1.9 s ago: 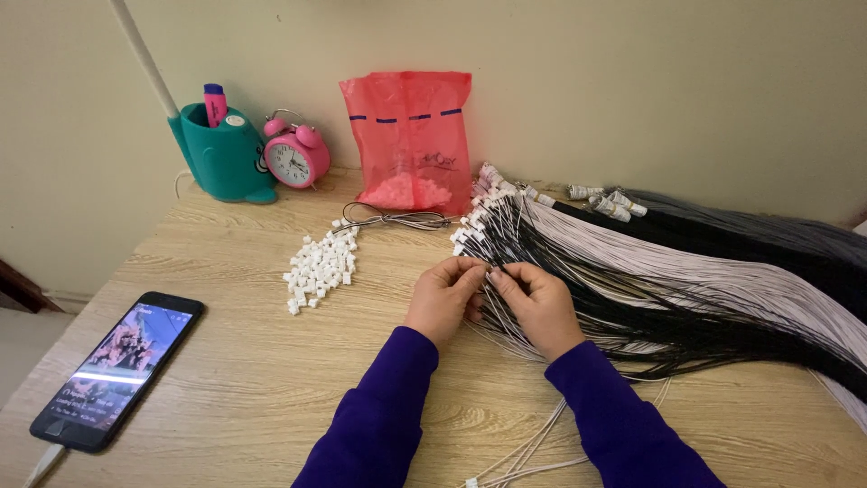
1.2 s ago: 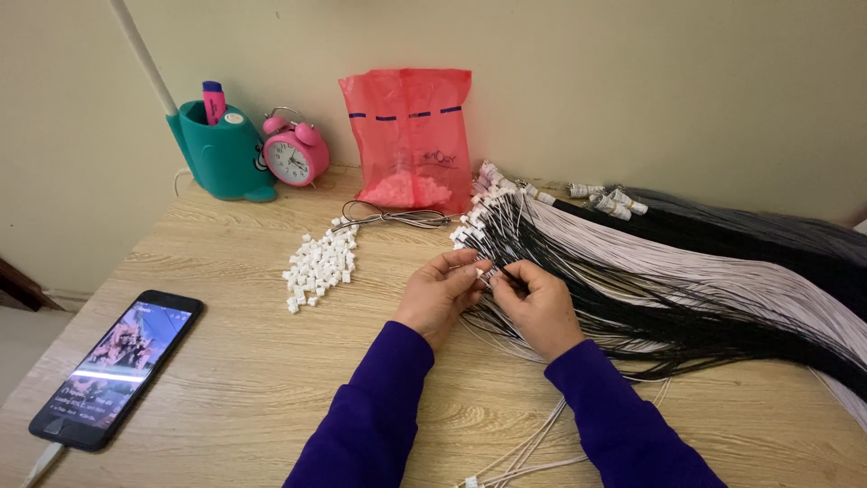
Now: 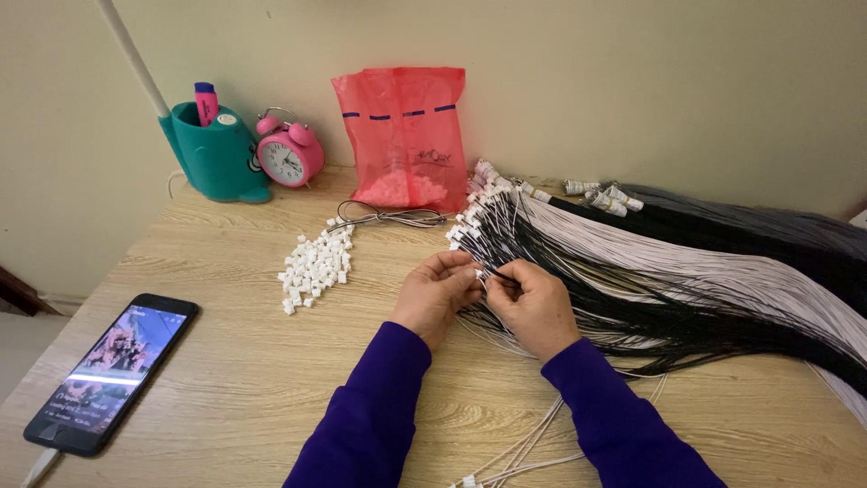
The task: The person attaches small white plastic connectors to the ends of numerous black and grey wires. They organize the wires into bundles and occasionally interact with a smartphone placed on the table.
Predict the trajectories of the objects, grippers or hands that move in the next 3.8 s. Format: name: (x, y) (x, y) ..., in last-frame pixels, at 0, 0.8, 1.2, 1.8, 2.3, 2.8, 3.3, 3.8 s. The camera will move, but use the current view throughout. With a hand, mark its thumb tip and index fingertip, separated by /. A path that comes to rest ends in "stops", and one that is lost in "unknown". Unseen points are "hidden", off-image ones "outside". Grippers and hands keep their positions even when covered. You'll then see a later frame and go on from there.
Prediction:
white wire with white connector: (481, 275) (476, 272) (482, 267) (482, 267) (494, 294) hidden hidden hidden
white wire with white connector: hidden hidden hidden hidden (455, 481) (460, 469) (481, 312) (473, 315)
thin black wires: (497, 274) (496, 264) (493, 268) (498, 267) (510, 297) (514, 301) (508, 305) (494, 315)
left hand: (474, 273)/(469, 258) (469, 274)/(469, 263) (476, 255)/(475, 244) (474, 261)/(477, 257) (486, 292)/(486, 289) outside/(466, 452) (468, 319)/(473, 307) (464, 313)/(474, 304)
right hand: (489, 281)/(493, 285) (496, 264)/(489, 274) (491, 271)/(484, 283) (497, 274)/(489, 278) (510, 305)/(511, 301) (503, 310)/(502, 312) (500, 313)/(498, 314) (489, 324)/(493, 319)

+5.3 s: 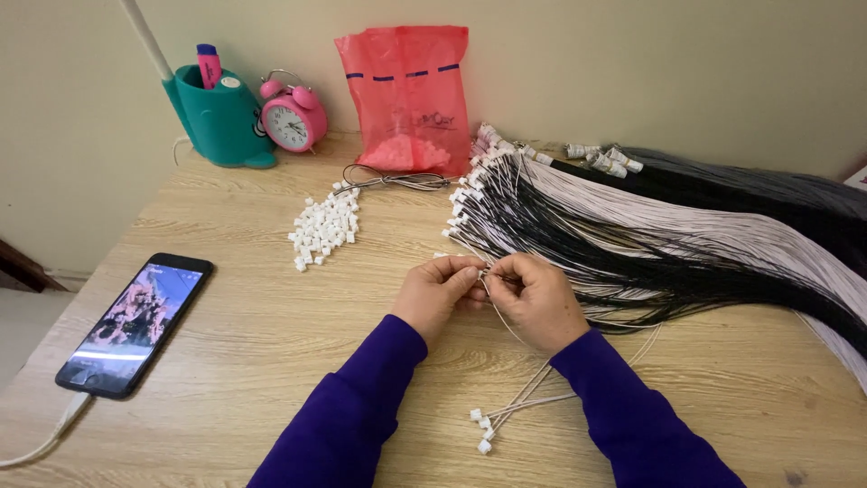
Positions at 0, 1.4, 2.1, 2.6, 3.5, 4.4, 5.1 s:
white wire with white connector: (482, 274) (464, 273) hidden hidden hidden hidden hidden
white wire with white connector: hidden hidden (477, 397) (481, 405) (489, 420) (482, 413) (471, 262)
thin black wires: (496, 271) (514, 250) (537, 246) (541, 244) (537, 247) (535, 252) (518, 259)
left hand: (475, 270)/(482, 264) (483, 271)/(475, 247) (479, 406)/(479, 395) outside/(543, 460) (490, 430)/(487, 413) (480, 420)/(480, 408) (464, 260)/(469, 254)
right hand: (488, 281)/(491, 279) (513, 255)/(508, 255) (525, 247)/(514, 253) (529, 250)/(519, 255) (527, 250)/(516, 254) (520, 257)/(515, 262) (498, 271)/(498, 269)

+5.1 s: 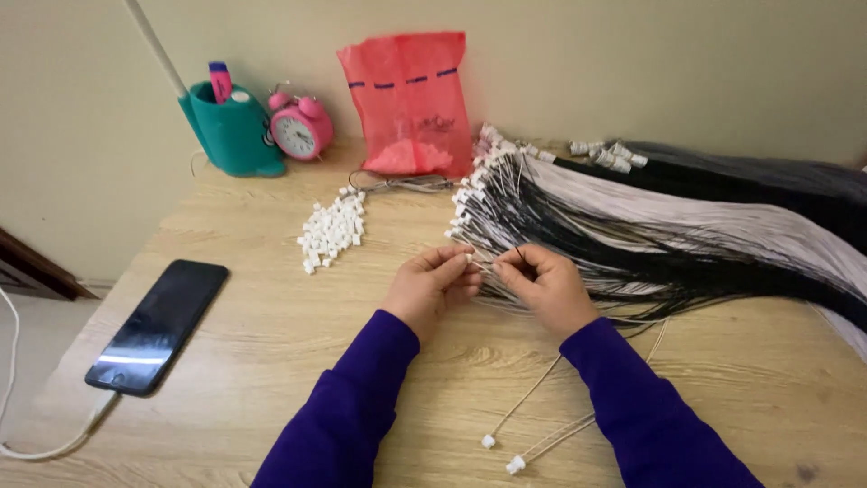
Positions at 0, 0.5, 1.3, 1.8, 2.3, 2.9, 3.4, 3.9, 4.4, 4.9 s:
white wire with white connector: (471, 259) (475, 263) (477, 265) (481, 268) (453, 306) hidden hidden hidden hidden hidden
white wire with white connector: (489, 441) (489, 441) (489, 441) (489, 441) (489, 441) (496, 349) (473, 261) stops
thin black wires: (516, 255) (502, 264) (501, 265) (497, 268) (548, 223) (522, 247) (500, 265) (496, 266) stops
left hand: (464, 258)/(470, 251) (469, 260)/(476, 256) (473, 265)/(478, 258) (477, 267)/(480, 259) (477, 316)/(467, 305) (488, 358)/(494, 345) (466, 259)/(475, 251) (465, 259)/(476, 255) stops
right hand: (497, 267)/(498, 266) (493, 272)/(494, 269) (494, 274)/(501, 275) (492, 275)/(497, 277) (545, 230)/(528, 233) (520, 250)/(515, 251) (495, 270)/(493, 269) stops

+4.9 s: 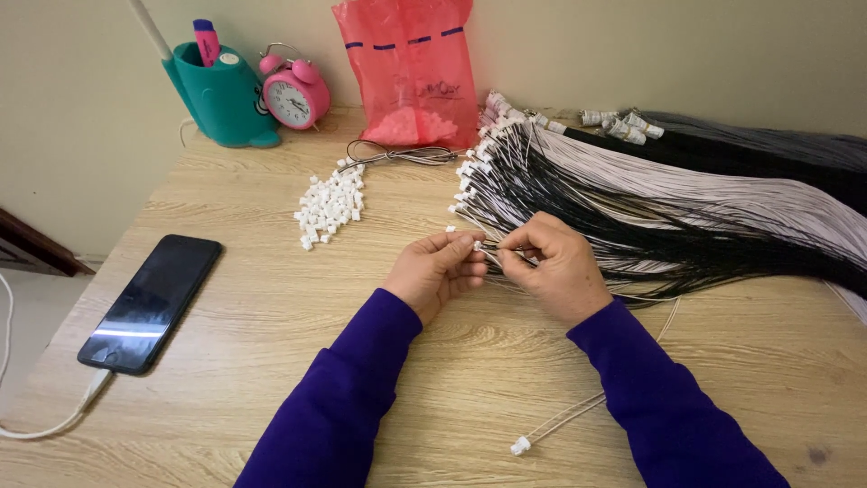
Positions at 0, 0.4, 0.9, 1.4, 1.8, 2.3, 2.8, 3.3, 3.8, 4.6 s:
white wire with white connector: (478, 245) (481, 247) (487, 247) (460, 261) hidden hidden hidden hidden hidden hidden
pair of white wires with connectors: (520, 445) (520, 445) (520, 445) (520, 445) (517, 437) (511, 429) (526, 466) (526, 466) (526, 466) hidden
thin black wires: (499, 247) (498, 249) (500, 248) (534, 274) hidden hidden hidden hidden hidden hidden
bundle of black and white wires with connectors: (596, 243) (596, 243) (596, 243) (596, 243) (596, 243) (596, 243) (596, 243) (550, 254) (542, 264) (540, 266)
left hand: (470, 238)/(481, 238) (473, 237)/(482, 237) (481, 241)/(486, 239) (451, 263)/(451, 257) (451, 266)/(457, 264) (444, 280)/(448, 276) (463, 325)/(469, 306) (437, 270)/(437, 241) (466, 297)/(455, 250) (432, 259)/(440, 237)
right hand: (500, 252)/(501, 250) (498, 253)/(499, 254) (495, 251)/(498, 254) (583, 300)/(576, 288) (530, 433)/(536, 424) (566, 427)/(562, 421) (524, 307)/(526, 274) (543, 270)/(538, 267) (534, 294)/(526, 290) (527, 282)/(518, 287)

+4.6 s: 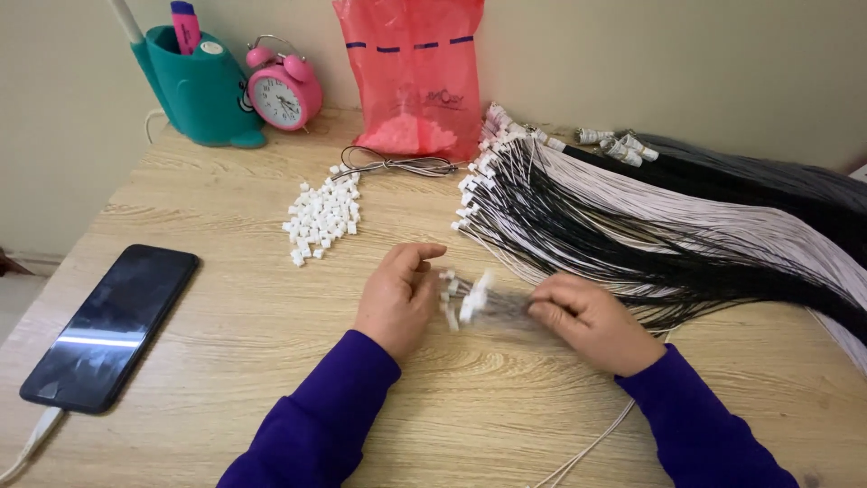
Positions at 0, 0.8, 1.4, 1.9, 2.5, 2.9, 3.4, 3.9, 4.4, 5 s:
bundle of black and white wires with connectors: (555, 291) (546, 260) (549, 262) (565, 261) (553, 274) (562, 277) (560, 284) (561, 294) stops
left hand: (434, 276)/(443, 254) (434, 283)/(444, 260) (431, 281)/(441, 257) (426, 278)/(430, 242) (420, 276)/(429, 240) (438, 298)/(467, 277) (432, 296)/(454, 300) (420, 284)/(437, 264) (455, 267)/(461, 248) (450, 281)/(451, 272)
right hand: (534, 303)/(523, 308) (528, 213)/(530, 215) (512, 241)/(520, 232) (557, 241)/(548, 239) (535, 245)/(547, 219) (565, 229)/(563, 233) (565, 233)/(564, 236) (539, 252)/(541, 249) (535, 264)/(539, 244) (554, 260)/(553, 264)

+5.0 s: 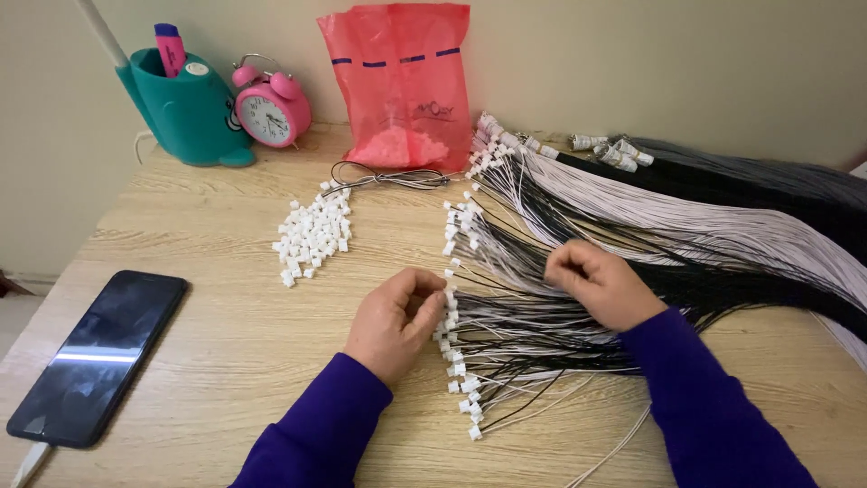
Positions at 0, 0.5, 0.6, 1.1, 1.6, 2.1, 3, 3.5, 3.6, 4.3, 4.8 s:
bundle of black and white wires with connectors: (555, 312) (564, 327) (565, 329) (552, 319) (551, 322) (553, 329) (556, 324) (557, 330) (556, 328) (556, 328) (556, 335)
left hand: (441, 298)/(443, 288) (521, 294)/(511, 237) (528, 296)/(512, 255) (481, 288)/(472, 288) (457, 284)/(466, 268) (469, 284)/(477, 229) (482, 271)/(456, 218) (493, 291)/(476, 234) (482, 285)/(475, 237) (493, 285)/(431, 206) (487, 284)/(478, 257)
right hand: (548, 272)/(547, 276) (530, 307)/(539, 308) (534, 308)/(538, 309) (521, 261)/(529, 245) (543, 243)/(540, 250) (532, 306)/(529, 308) (555, 248)/(560, 256) (536, 311)/(550, 311) (557, 262)/(555, 267) (563, 259)/(561, 264) (542, 232)/(551, 232)

